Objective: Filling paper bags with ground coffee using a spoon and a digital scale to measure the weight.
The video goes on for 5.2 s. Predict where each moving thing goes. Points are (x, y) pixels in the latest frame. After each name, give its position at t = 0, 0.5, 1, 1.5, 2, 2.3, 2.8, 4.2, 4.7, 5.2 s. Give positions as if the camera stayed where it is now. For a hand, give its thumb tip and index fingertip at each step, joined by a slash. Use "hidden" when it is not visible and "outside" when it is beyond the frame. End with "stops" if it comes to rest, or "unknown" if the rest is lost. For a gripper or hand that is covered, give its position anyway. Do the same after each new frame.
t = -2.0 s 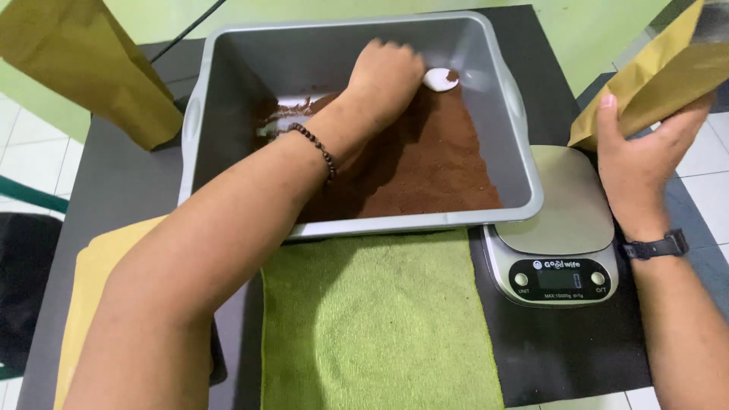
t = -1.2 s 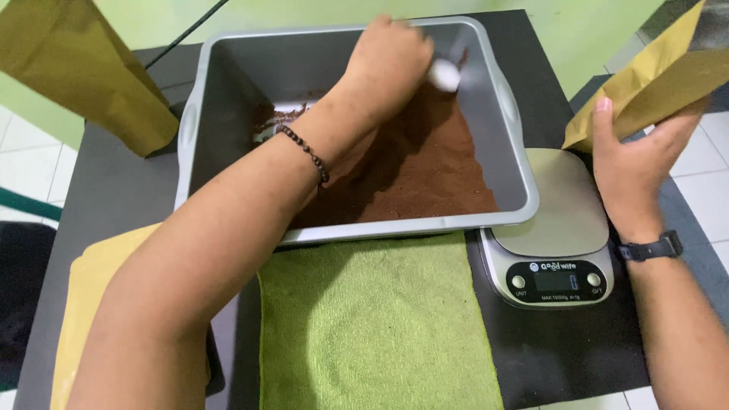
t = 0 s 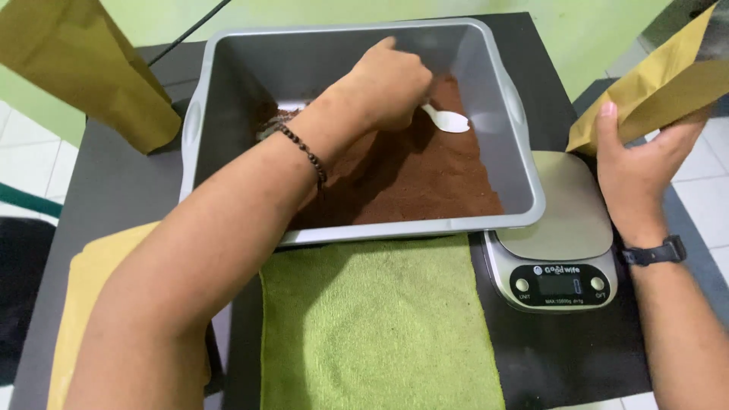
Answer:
white plastic spoon: (448, 120) (453, 126) (458, 131) (461, 150) (463, 145) (460, 128) (449, 125) (402, 64) (393, 65) (399, 62)
open brown paper pouch: (649, 87) (651, 84) (650, 82) (655, 84) (662, 78) (662, 78) (674, 74) hidden (517, 52) (570, 31)
left hand: (406, 90)/(402, 99) (420, 94)/(415, 104) (425, 99)/(420, 110) (439, 112)/(434, 128) (439, 112)/(435, 126) (426, 92)/(429, 102) (420, 87)/(417, 95) (381, 44)/(367, 63) (379, 41)/(349, 55) (383, 38)/(352, 53)

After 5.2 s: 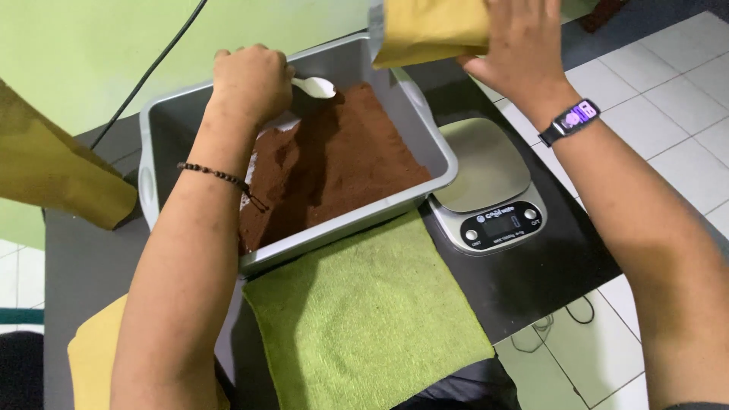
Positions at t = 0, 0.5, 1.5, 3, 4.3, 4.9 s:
white plastic spoon: (316, 87) (326, 88) (349, 91) (353, 98) (351, 90) (355, 80)
open brown paper pouch: (439, 27) (488, 26) (490, 30) stops
left hand: (295, 71)/(273, 90) (303, 105)/(300, 110) (322, 82)/(315, 103) (316, 105)/(312, 105) (316, 102)/(319, 90) (319, 104)/(316, 95)
right hand: (464, 54)/outside (460, 61)/(494, 27) (450, 83)/(469, 58) (429, 86)/(474, 61) (441, 86)/(484, 53) (434, 85)/(477, 54)

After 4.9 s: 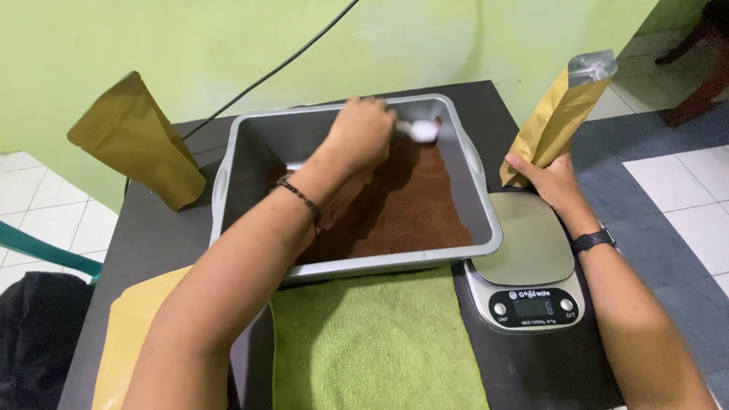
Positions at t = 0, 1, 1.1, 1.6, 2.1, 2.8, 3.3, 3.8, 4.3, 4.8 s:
white plastic spoon: (420, 130) (419, 136) (420, 131) (423, 124) (419, 148) (423, 158) (423, 163) (429, 162) (437, 179) (426, 176)
left hand: (382, 144)/(381, 135) (389, 149)/(385, 139) (388, 152)/(385, 139) (390, 141)/(394, 130) (386, 156)/(386, 151) (387, 152)/(386, 146) (382, 152)/(381, 150) (392, 148)/(393, 148) (404, 159)/(408, 155) (388, 151)/(394, 159)
right hand: (494, 153)/(544, 133) (496, 155)/(544, 134) (497, 154)/(547, 131) (495, 154)/(540, 134) (495, 151)/(543, 131) (497, 154)/(540, 136) (495, 153)/(541, 137) (495, 152)/(543, 135) (497, 153)/(544, 135) (510, 156)/(537, 134)

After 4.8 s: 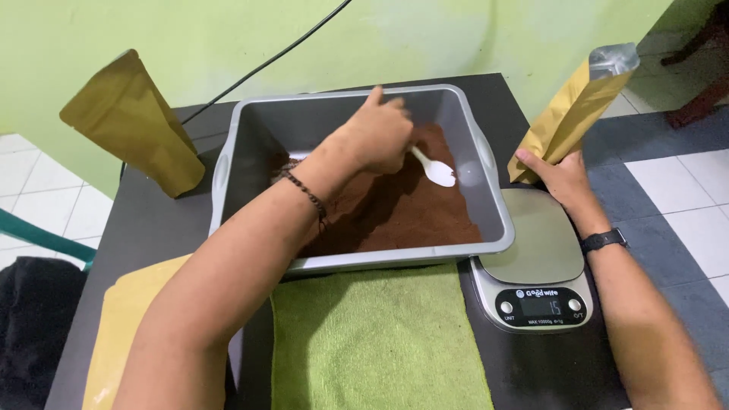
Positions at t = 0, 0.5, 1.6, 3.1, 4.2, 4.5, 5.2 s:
white plastic spoon: (435, 170) (436, 163) (428, 142) (430, 121) (429, 133) (428, 123) (433, 116)
left hand: (396, 142)/(402, 150) (395, 138)/(395, 148) (392, 134)/(390, 132) (396, 126)/(394, 130) (395, 127)/(389, 132) (399, 126)/(393, 127) (397, 126)/(389, 132)
right hand: (522, 152)/(550, 131) (521, 152)/(551, 130) (508, 148)/(555, 129) (524, 152)/(552, 130) stops

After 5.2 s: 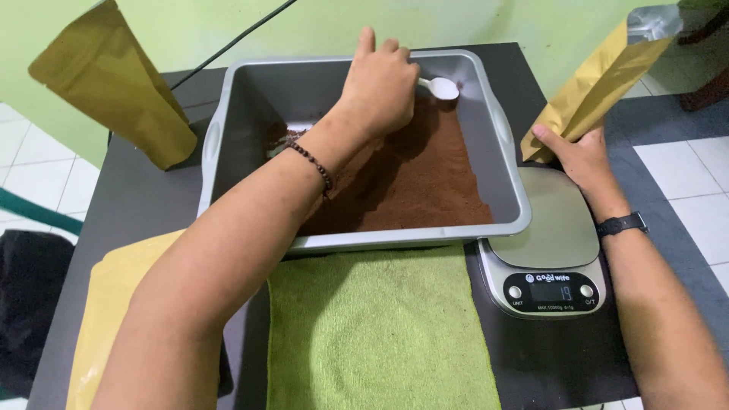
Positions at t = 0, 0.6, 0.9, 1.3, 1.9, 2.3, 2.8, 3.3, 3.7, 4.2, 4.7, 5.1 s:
white plastic spoon: (440, 88) (438, 104) (439, 113) (443, 111) (443, 128) (442, 142) (445, 146) (451, 151) (449, 161) (450, 172) (461, 188) (462, 174)
left hand: (400, 99)/(391, 107) (398, 100)/(393, 108) (405, 108)/(392, 118) (406, 108)/(393, 118) (409, 108)/(391, 121) (407, 113)/(394, 124) (413, 114)/(406, 128) (421, 119)/(418, 129) (419, 124)/(408, 142) (420, 135)/(396, 141) (431, 147)/(430, 161) (437, 142)/(433, 156)

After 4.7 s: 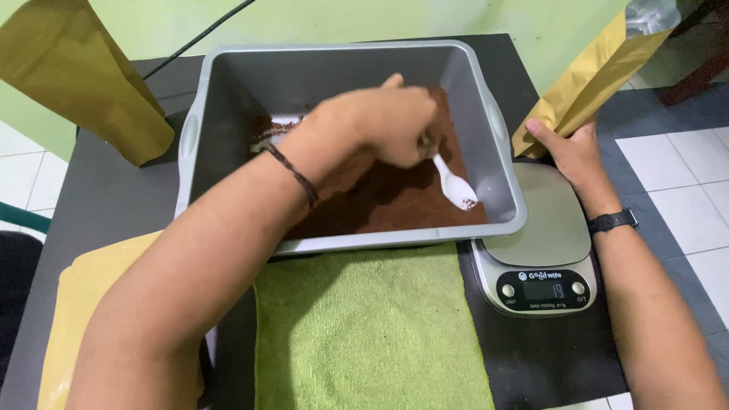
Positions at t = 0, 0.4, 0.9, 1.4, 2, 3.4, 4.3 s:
white plastic spoon: (456, 187) (457, 172) (442, 152) (432, 124) (422, 95) (412, 123) (427, 142)
left hand: (426, 144)/(424, 158) (432, 138)/(427, 153) (414, 119)/(399, 130) (403, 103)/(386, 111) (388, 78)/(377, 88) (395, 115)/(365, 105) (406, 110)/(390, 122)

